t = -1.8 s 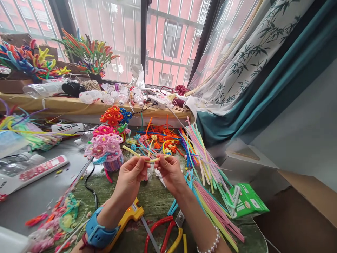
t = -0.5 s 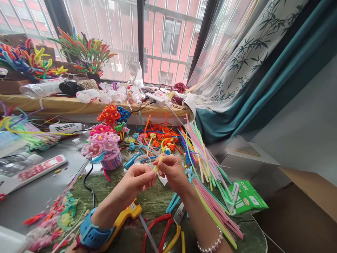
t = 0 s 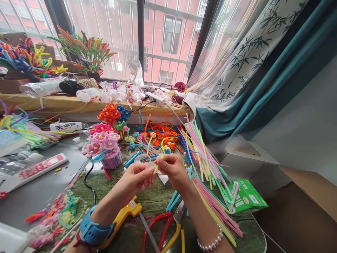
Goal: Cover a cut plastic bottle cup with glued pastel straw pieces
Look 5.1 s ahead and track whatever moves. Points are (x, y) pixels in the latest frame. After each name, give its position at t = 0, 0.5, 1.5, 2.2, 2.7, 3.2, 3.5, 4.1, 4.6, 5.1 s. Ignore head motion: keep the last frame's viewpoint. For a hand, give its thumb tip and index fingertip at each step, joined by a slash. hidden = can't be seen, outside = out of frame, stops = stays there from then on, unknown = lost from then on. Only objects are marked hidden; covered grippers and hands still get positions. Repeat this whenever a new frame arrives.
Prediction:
short pale yellow straw piece: (157, 167) (154, 163) (154, 161) (154, 161) (154, 160) (148, 158) (149, 164) stops
left hand: (156, 167)/(149, 182) (153, 170)/(157, 167) (147, 169)/(152, 166) (141, 168)/(149, 166) (146, 165)/(149, 163) (143, 159)/(144, 163) (147, 163)/(146, 169) (145, 169)/(145, 176) (146, 166)/(148, 173) (152, 167)/(151, 170)
right hand: (158, 160)/(156, 163) (154, 158)/(156, 165) (160, 155)/(159, 161) (161, 155)/(160, 159) (161, 155)/(161, 157) (158, 154)/(157, 156) (151, 162)/(149, 164) (149, 168)/(146, 174) (148, 166)/(143, 172) (149, 168)/(142, 172)

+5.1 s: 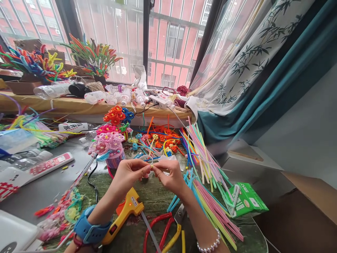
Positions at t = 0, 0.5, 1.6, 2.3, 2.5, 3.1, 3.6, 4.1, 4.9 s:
short pale yellow straw piece: (152, 164) (151, 164) (141, 163) (138, 166) (138, 166) (141, 166) (139, 166) (136, 169) (136, 169)
yellow hot glue gun: (130, 207) (130, 207) (130, 207) (130, 207) (130, 207) (130, 203) (109, 204) (113, 200) (113, 199)
left hand: (155, 167)/(153, 170) (154, 167)/(152, 169) (141, 166)/(144, 164) (137, 167)/(137, 165) (136, 168)/(137, 165) (118, 220)/(125, 207) (116, 215)/(117, 226) (119, 209)/(123, 214) (119, 210)/(122, 217)
right hand: (152, 168)/(146, 172) (150, 168)/(145, 177) (150, 169)/(151, 162) (149, 170)/(148, 167) (149, 170)/(148, 169) (152, 166)/(150, 165) (150, 170)/(147, 170) (148, 172)/(145, 173) (147, 173)/(144, 173)

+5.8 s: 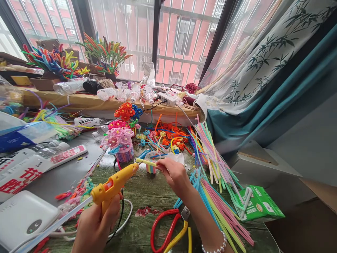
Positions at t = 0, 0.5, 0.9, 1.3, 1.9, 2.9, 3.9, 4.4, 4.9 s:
short pale yellow straw piece: (146, 162) (147, 161) (157, 152) (169, 152) (166, 159) (162, 158) (160, 159) (162, 163) (163, 179)
clear plastic cup with pastel stripes: (153, 164) (153, 164) (153, 164) (153, 164) (151, 150) (155, 152) (155, 154) (155, 156) (158, 173)
yellow hot glue gun: (112, 188) (106, 187) (139, 196) (143, 196) stops
left hand: (118, 197)/(119, 210) (113, 198)/(116, 203) (134, 208)/(133, 194) (138, 182)/(142, 170) (151, 159)/(151, 159) (154, 162)/(157, 163) (154, 167)/(158, 166) (154, 160)/(154, 166) (159, 163)/(156, 174)
right hand: (158, 166)/(155, 167) (159, 166)/(156, 166) (167, 158)/(166, 158) (178, 156)/(176, 157) (175, 162)/(174, 164) (164, 158)/(163, 160) (157, 163)/(164, 163) (170, 154)/(171, 156) (160, 163)/(162, 170)

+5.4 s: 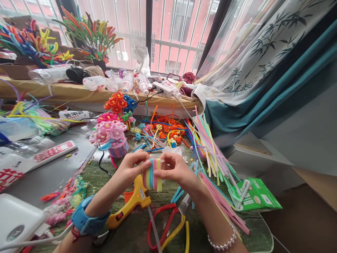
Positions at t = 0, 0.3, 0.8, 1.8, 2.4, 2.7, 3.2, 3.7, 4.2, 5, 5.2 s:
short pale yellow straw piece: (159, 176) (158, 171) (157, 174) (157, 170) (157, 170) (157, 173) (157, 171) (156, 161) (152, 151) (154, 153) (155, 153)
clear plastic cup with pastel stripes: (153, 174) (153, 173) (152, 173) (152, 171) (151, 172) (152, 173) (152, 172) (153, 162) (149, 155) (153, 157) (154, 157)
left hand: (154, 162)/(150, 172) (154, 162)/(148, 171) (156, 161)/(151, 169) (153, 160)/(149, 168) (154, 161)/(150, 168) (154, 161)/(151, 168) (155, 161)/(151, 168) (149, 155)/(147, 163) (140, 153)/(145, 154) (146, 153)/(148, 154) (147, 155)/(149, 155)
right hand: (153, 178)/(163, 169) (154, 192)/(161, 168) (154, 175)/(160, 167) (154, 186)/(154, 165) (157, 185)/(156, 165) (155, 176)/(157, 168) (152, 192)/(156, 167) (157, 164)/(160, 148) (162, 161)/(158, 159) (166, 163)/(163, 167) (167, 164)/(163, 168)

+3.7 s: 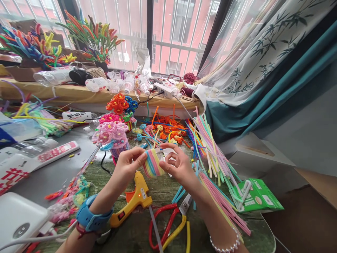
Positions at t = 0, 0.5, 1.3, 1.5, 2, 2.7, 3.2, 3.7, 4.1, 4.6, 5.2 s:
short pale yellow straw piece: (157, 161) (153, 152) (155, 153) (156, 154) (158, 162) (159, 169) (158, 171) (155, 158) (151, 152) (153, 151) (160, 176)
clear plastic cup with pastel stripes: (154, 162) (151, 155) (154, 157) (155, 157) (154, 164) (154, 171) (153, 172) (152, 159) (149, 154) (150, 155) (153, 175)
left hand: (150, 155)/(148, 163) (142, 153)/(146, 154) (147, 153)/(149, 154) (148, 155)/(150, 156) (151, 155)/(153, 160) (155, 160)/(155, 166) (155, 161)/(154, 168) (148, 152)/(149, 157) (142, 151)/(145, 154) (143, 152)/(146, 154) (154, 160)/(149, 174)
right hand: (158, 164)/(161, 148) (163, 161)/(159, 159) (167, 163)/(164, 167) (168, 164)/(164, 168) (165, 158)/(162, 154) (156, 185)/(151, 155) (154, 187)/(151, 156) (157, 174)/(162, 146) (168, 159)/(163, 158) (165, 162)/(160, 162) (155, 163)/(155, 165)

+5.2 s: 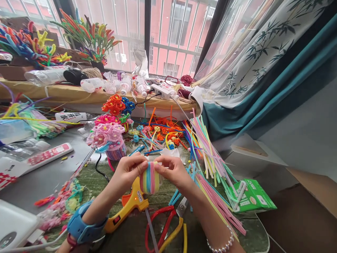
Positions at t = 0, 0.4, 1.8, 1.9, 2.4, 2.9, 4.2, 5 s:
short pale yellow straw piece: (157, 179) (155, 175) (156, 176) (156, 176) (156, 172) (154, 175) (153, 171) (147, 164)
clear plastic cup with pastel stripes: (150, 177) (151, 177) (149, 177) (149, 178) (150, 175) (149, 175) (147, 171) (144, 158)
left hand: (151, 162)/(146, 177) (151, 162)/(143, 176) (149, 162)/(140, 176) (149, 162)/(142, 176) (147, 162)/(146, 174) (146, 160)/(143, 173) (145, 156)/(139, 171) (138, 158)/(144, 164)
right hand: (152, 166)/(151, 167) (150, 195)/(160, 173) (148, 185)/(156, 174) (148, 182)/(156, 174) (151, 184)/(150, 171) (149, 193)/(147, 168) (152, 191)/(149, 161) (225, 162)/(225, 159)

